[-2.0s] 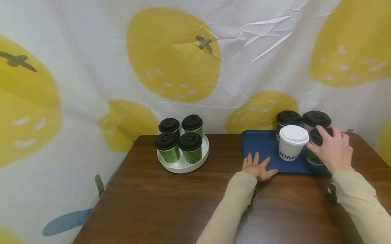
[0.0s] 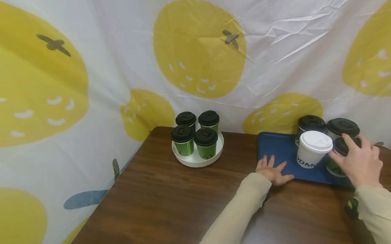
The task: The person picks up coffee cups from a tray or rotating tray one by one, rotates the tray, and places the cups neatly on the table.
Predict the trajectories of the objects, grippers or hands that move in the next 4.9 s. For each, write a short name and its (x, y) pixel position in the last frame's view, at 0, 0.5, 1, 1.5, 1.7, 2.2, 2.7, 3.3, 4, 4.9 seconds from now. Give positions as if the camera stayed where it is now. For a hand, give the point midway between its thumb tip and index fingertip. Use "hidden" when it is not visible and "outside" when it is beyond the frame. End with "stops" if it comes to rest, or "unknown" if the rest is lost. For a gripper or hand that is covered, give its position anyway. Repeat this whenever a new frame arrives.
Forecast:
green paper cup with black lid: (342, 157) (341, 156) (341, 156) (341, 156) (341, 156) (341, 156) (342, 156) (342, 157) (347, 160) (363, 168)
right hand: (323, 140) (323, 140) (323, 140) (323, 140) (324, 140) (323, 140) (323, 140) (324, 141) (329, 143) (344, 150)

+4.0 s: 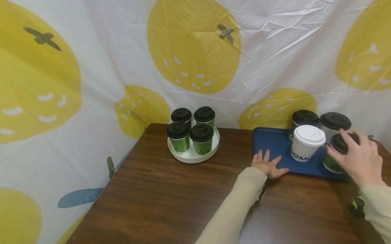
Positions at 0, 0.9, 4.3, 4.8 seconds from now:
green paper cup with black lid: (339, 154) (354, 161) hidden hidden
right hand: (322, 137) (336, 144) unknown

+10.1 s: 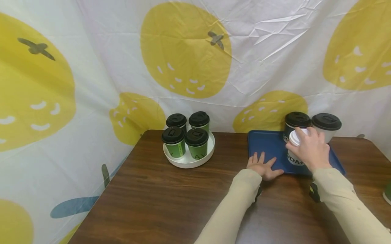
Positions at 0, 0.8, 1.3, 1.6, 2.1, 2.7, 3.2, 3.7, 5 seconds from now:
white paper cup with white lid: (298, 146) (300, 148) (300, 149) (301, 149) (302, 150) (304, 153) (308, 153) (322, 155) (364, 178)
right hand: (281, 135) (282, 136) (283, 137) (284, 137) (285, 138) (286, 140) (290, 139) (304, 141) (343, 157)

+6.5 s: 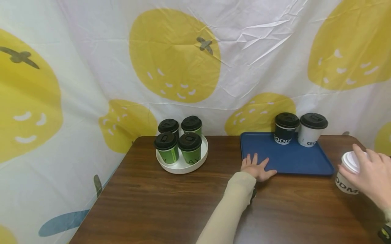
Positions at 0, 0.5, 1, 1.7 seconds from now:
right hand: (333, 151) (325, 148) (288, 132) unknown

